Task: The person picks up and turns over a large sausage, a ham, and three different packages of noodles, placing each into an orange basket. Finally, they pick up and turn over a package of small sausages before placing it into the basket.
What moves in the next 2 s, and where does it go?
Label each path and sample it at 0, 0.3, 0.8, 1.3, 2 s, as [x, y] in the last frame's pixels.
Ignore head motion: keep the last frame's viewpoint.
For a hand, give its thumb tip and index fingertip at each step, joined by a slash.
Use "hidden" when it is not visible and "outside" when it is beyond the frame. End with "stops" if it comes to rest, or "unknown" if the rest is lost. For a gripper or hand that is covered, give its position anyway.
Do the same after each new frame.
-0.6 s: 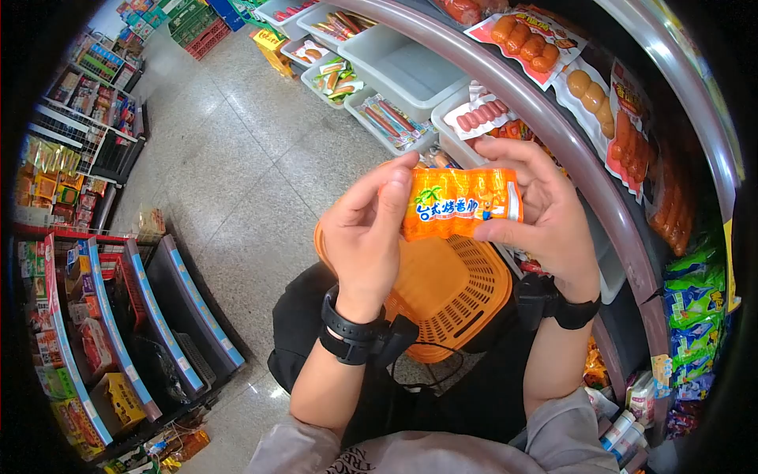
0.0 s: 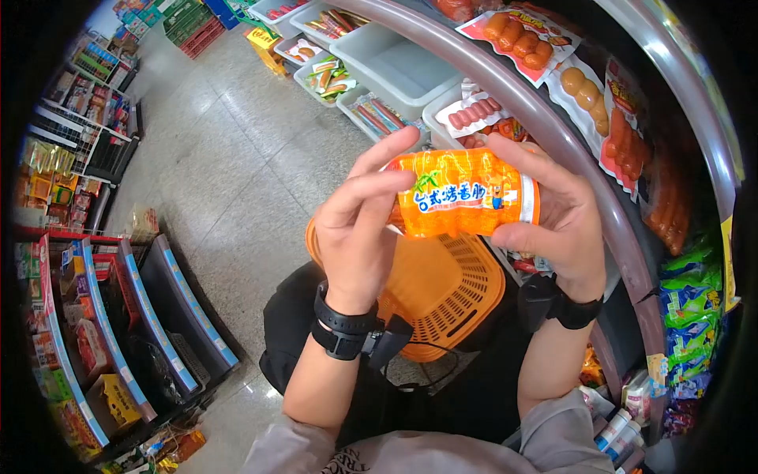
orange and white package of small sausages: [462, 193] [462, 174] [459, 172] [462, 172] [455, 197]
left hand: [394, 192]/[405, 178] [415, 207]/[404, 132] [411, 206]/[390, 126] [418, 213]/[401, 126] [420, 195]/[424, 173]
right hand: [495, 241]/[489, 146] [498, 223]/[499, 130] [498, 220]/[501, 133] [501, 211]/[499, 135] [501, 199]/[500, 177]

